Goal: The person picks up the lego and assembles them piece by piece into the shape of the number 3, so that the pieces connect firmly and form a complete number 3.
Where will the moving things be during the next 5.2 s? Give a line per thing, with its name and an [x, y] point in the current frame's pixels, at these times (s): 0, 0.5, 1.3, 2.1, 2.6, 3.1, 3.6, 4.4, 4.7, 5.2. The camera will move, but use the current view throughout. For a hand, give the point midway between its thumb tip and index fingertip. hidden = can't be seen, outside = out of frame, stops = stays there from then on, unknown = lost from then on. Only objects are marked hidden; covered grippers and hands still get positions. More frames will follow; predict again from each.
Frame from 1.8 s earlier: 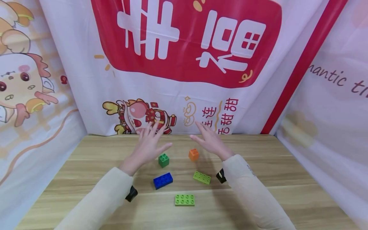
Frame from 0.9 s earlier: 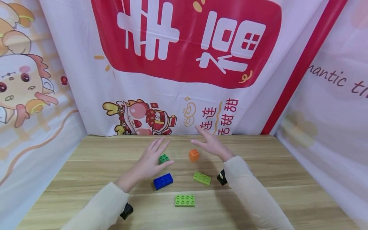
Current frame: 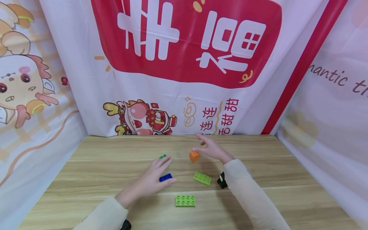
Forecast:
left hand: [172, 167] [175, 177] [177, 191] [177, 199] [177, 201] stops
right hand: [191, 140] [191, 144] [192, 150] [193, 151] [193, 151] [194, 152] [194, 152] [196, 149] [195, 150] [194, 154]

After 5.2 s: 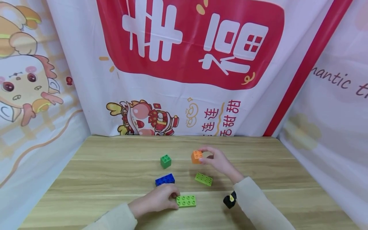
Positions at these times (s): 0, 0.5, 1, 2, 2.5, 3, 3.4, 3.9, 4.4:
orange square lego brick: [197, 157] [195, 161] [195, 168] [193, 184] [193, 191] [193, 194] stops
right hand: [195, 154] [194, 159] [193, 165] [191, 181] [190, 187] [190, 191] [189, 193] stops

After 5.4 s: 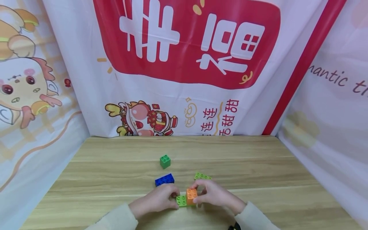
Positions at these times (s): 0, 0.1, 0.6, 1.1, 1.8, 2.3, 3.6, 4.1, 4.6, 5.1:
right hand: [188, 195] [188, 195] [188, 193] [194, 184] [200, 177] [203, 174] [204, 180] [205, 179] [205, 174] [203, 175]

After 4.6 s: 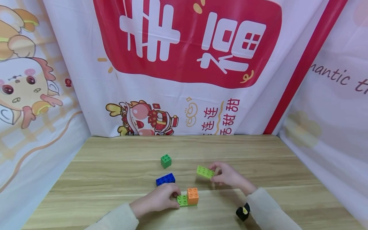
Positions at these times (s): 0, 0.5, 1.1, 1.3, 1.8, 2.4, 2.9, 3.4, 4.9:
lime green flat lego plate: [205, 172] [203, 172] [197, 177] [196, 179] [191, 184] [189, 190] [189, 190] stops
right hand: [206, 174] [204, 175] [198, 179] [197, 181] [193, 186] [191, 191] stops

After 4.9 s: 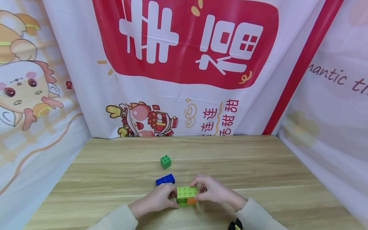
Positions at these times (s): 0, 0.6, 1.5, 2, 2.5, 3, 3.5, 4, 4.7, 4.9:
left hand: [176, 202] [176, 202] [176, 201] [175, 188] [174, 175] [170, 164] [167, 158] [165, 156] [163, 159] [163, 159]

